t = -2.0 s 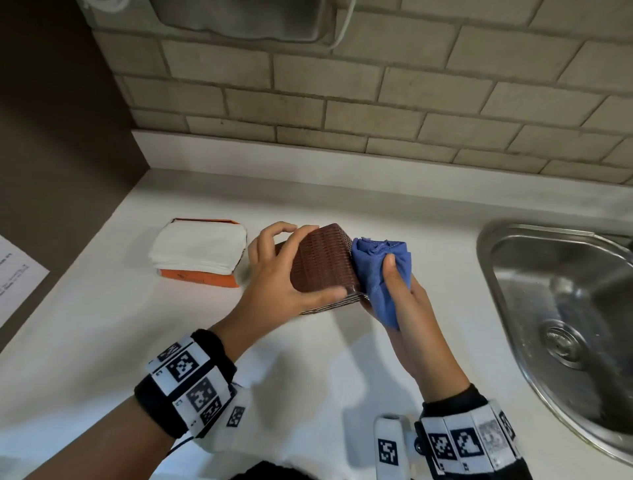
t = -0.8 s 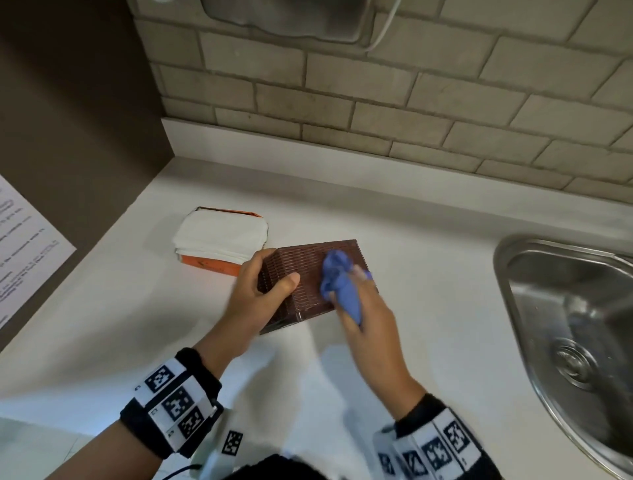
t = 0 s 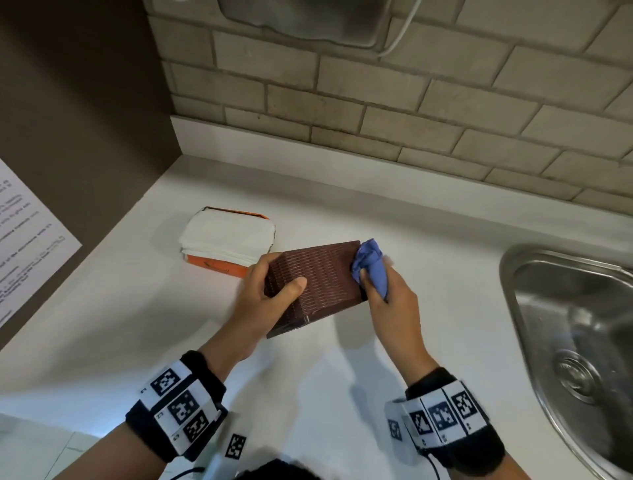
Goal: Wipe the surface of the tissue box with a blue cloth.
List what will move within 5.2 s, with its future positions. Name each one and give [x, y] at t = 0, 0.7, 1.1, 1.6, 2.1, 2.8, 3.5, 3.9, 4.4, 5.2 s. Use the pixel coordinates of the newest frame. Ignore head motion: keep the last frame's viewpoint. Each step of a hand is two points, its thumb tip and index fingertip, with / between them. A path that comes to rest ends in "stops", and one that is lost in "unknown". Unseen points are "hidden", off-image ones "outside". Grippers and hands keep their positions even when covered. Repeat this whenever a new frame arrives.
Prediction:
brown woven tissue box: [315, 285] [319, 287] [319, 287] [315, 291] [320, 291] [342, 277] [341, 276] [341, 285] [344, 290] [322, 299]
flat brown tissue box lid: hidden hidden hidden hidden hidden [348, 312] [350, 272] [348, 283] [352, 286] [327, 292]
blue cloth: [370, 265] [370, 253] [375, 260] [331, 284] [370, 272] [421, 258] [394, 249] [367, 250] [357, 281] [427, 287]
left hand: [304, 278]/[295, 257] [303, 283]/[299, 261] [302, 285]/[298, 261] [300, 295]/[297, 267] [294, 301]/[294, 268] [315, 260]/[309, 249] [317, 248]/[353, 278] [317, 261]/[350, 287] [312, 270]/[347, 296] [291, 272]/[320, 304]
right hand: [364, 277]/[371, 248] [359, 262]/[365, 236] [361, 264]/[366, 247] [320, 299]/[327, 262] [365, 277]/[363, 260] [429, 245]/[404, 238] [381, 268]/[387, 231] [357, 269]/[360, 234] [343, 307]/[345, 269] [433, 274]/[415, 260]

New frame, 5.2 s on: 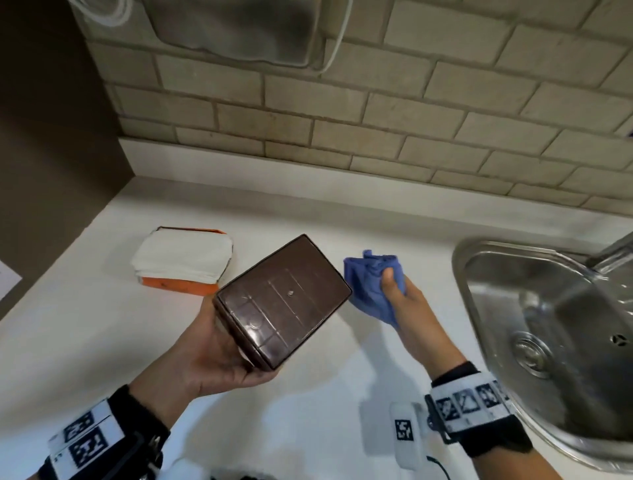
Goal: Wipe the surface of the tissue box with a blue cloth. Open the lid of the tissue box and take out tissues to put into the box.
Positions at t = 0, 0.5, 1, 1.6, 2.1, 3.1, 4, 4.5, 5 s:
brown woven tissue box: [279, 307] [274, 305] [285, 295] [296, 292] [307, 279] [302, 297] [302, 293] stops
flat brown tissue box lid: [284, 300] [279, 299] [298, 302] [303, 327] [301, 315] [298, 293] [300, 274] [302, 274] [299, 270]
left hand: [244, 283]/[280, 312] [233, 280]/[270, 309] [248, 271]/[280, 294] [242, 258]/[283, 271] [259, 262]/[264, 245] [264, 255]/[272, 268] [256, 269]/[259, 266] [261, 272]/[262, 266] [279, 316]/[254, 241]
right hand: [382, 271]/[365, 261] [367, 318]/[368, 286] [360, 260]/[339, 283] [355, 284]/[343, 286] [351, 268]/[354, 278] [359, 240]/[340, 302] [344, 286]/[346, 285] [347, 285]/[348, 278] [315, 306]/[323, 289]

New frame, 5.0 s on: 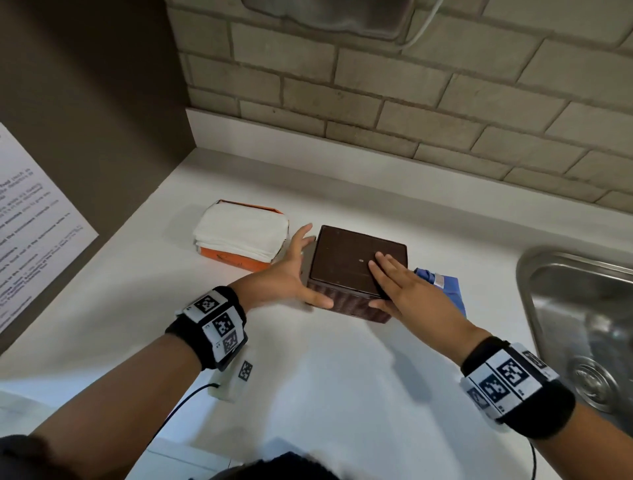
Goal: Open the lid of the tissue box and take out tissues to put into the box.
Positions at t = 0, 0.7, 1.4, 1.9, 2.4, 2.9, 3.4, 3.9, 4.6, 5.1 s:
flat brown tissue box lid: [359, 260] [360, 262] [358, 263] [360, 253] [386, 224] [344, 370] [347, 378] stops
left hand: [332, 305]/[312, 225] [332, 303]/[320, 217] [322, 303]/[317, 223] [323, 302]/[326, 226] [333, 244]/[315, 195] [306, 344]/[281, 363] [314, 341]/[290, 362] [216, 222]/[228, 229] [236, 222]/[217, 218] [232, 226]/[207, 219]
right hand: [371, 300]/[377, 282] [377, 296]/[375, 271] [380, 294]/[386, 275] [419, 289]/[412, 264] [449, 240]/[431, 237] [394, 336]/[380, 341] [386, 345]/[385, 342] [301, 245]/[288, 242] [257, 234]/[272, 245] [254, 229]/[265, 245]

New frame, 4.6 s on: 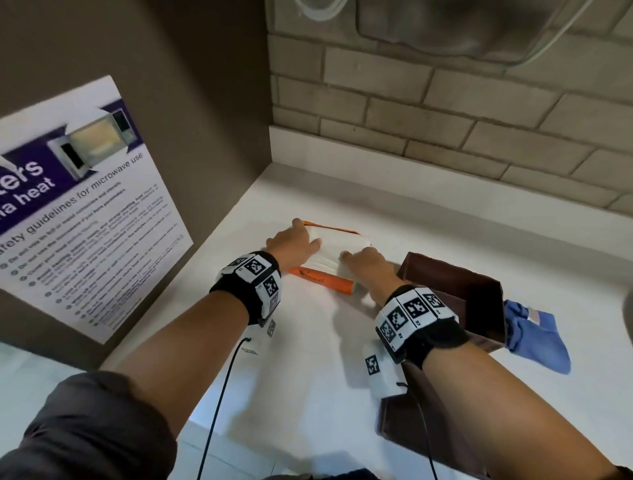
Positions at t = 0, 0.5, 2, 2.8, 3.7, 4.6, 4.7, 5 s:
stack of white tissues: [330, 249] [327, 257] [341, 223] [546, 247] [463, 292] [478, 303] [474, 304] [460, 301]
left hand: [319, 239]/[298, 233] [316, 243]/[290, 234] [315, 199]/[311, 189] [486, 223]/[450, 204] [423, 287]/[424, 250] [433, 271]/[433, 261] [443, 280]/[441, 266] [436, 286]/[435, 271]
right hand: [342, 253]/[353, 264] [341, 248]/[349, 264] [362, 218]/[356, 208] [567, 236]/[544, 230] [477, 294]/[505, 288] [491, 300]/[488, 262] [491, 316]/[463, 292] [481, 315]/[457, 294]

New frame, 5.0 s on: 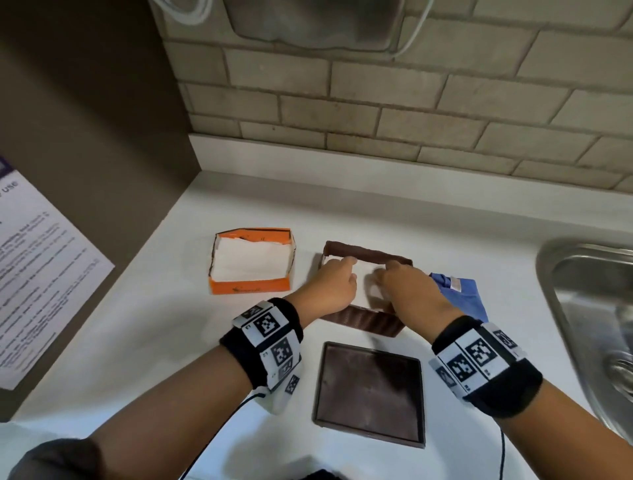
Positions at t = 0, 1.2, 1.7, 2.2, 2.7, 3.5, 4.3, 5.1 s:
stack of white tissues: [366, 282] [345, 274] [345, 274] [345, 274] [345, 274] hidden hidden hidden
stack of white tissues: [250, 259] [252, 256] [235, 244] [229, 228] [296, 212] [370, 268] [366, 277] [366, 279]
left hand: [354, 271]/[356, 257] [248, 263]/[230, 256] [233, 240]/[237, 233] [211, 211]/[218, 211] [272, 195]/[267, 190] [346, 254]/[325, 223] [342, 285]/[353, 257] [328, 280]/[337, 271]
right hand: [401, 292]/[380, 276] [275, 258]/[270, 249] [246, 272]/[270, 242] [249, 257]/[277, 232] [317, 203]/[310, 202] [405, 271]/[427, 243] [391, 297]/[386, 263] [416, 303]/[421, 278]

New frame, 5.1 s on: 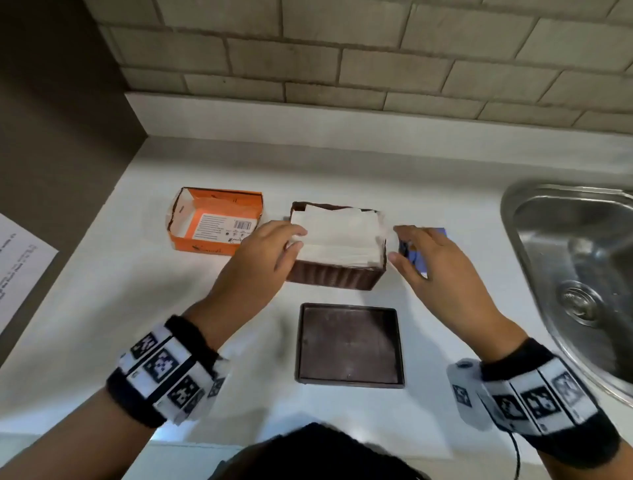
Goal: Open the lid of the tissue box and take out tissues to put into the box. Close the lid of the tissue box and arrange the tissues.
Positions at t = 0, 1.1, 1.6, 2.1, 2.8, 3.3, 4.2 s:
brown woven tissue box: [336, 251] [336, 251] [336, 251] [336, 251] [334, 250] [331, 253] [340, 231]
flat brown tissue box lid: [350, 344] [359, 198] [338, 225] [334, 229] [335, 230] [333, 234] [339, 256]
left hand: [298, 240]/[307, 230] [295, 216]/[305, 175] [298, 244]/[290, 209] [280, 242]/[281, 222] [303, 213]/[297, 212] [304, 215]/[302, 224] [300, 247]/[295, 206]
right hand: [390, 255]/[393, 230] [407, 225]/[409, 184] [380, 264]/[375, 231] [369, 267]/[362, 239] [377, 208]/[368, 223] [373, 214]/[361, 226] [395, 210]/[376, 219]

